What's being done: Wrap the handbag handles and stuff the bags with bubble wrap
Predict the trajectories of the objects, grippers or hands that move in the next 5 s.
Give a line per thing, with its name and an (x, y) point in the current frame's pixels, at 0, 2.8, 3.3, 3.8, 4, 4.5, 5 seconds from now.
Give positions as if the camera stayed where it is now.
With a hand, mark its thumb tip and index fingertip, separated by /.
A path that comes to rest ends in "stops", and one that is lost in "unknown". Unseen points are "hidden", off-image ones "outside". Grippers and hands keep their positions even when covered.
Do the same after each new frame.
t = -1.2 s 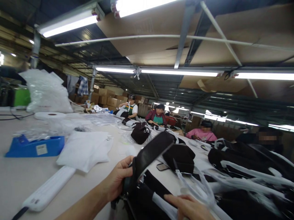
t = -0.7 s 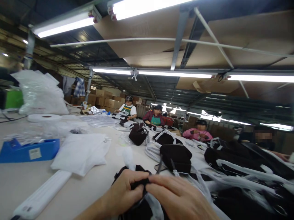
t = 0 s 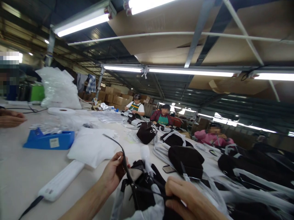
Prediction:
black handbag with wrapped handles: (146, 193) outside outside outside outside outside outside
right hand: (169, 200)/(173, 206) outside outside outside outside outside outside

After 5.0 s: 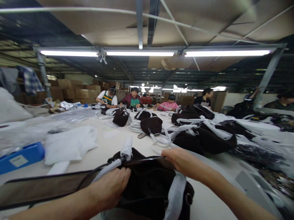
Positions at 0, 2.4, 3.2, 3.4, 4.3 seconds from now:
black handbag with wrapped handles: (147, 185) (142, 159) stops

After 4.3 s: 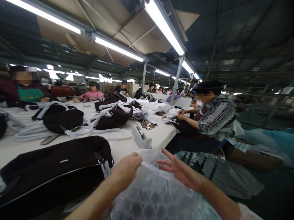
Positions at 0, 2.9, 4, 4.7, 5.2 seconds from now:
bubble wrap sheet: (154, 194) (73, 156) outside outside outside
left hand: (136, 165)/(139, 172) outside/(7, 117) (33, 95)/(38, 101) unknown
right hand: (169, 159)/(159, 154) (112, 136)/(114, 137) unknown

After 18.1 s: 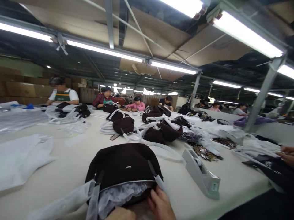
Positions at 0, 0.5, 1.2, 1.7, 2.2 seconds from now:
bubble wrap sheet: hidden (117, 201) (133, 188) (126, 192) hidden
right hand: (150, 191)/(148, 184) (111, 215)/(106, 211) (105, 212)/(90, 211) (161, 215)/(159, 198) outside/(114, 202)

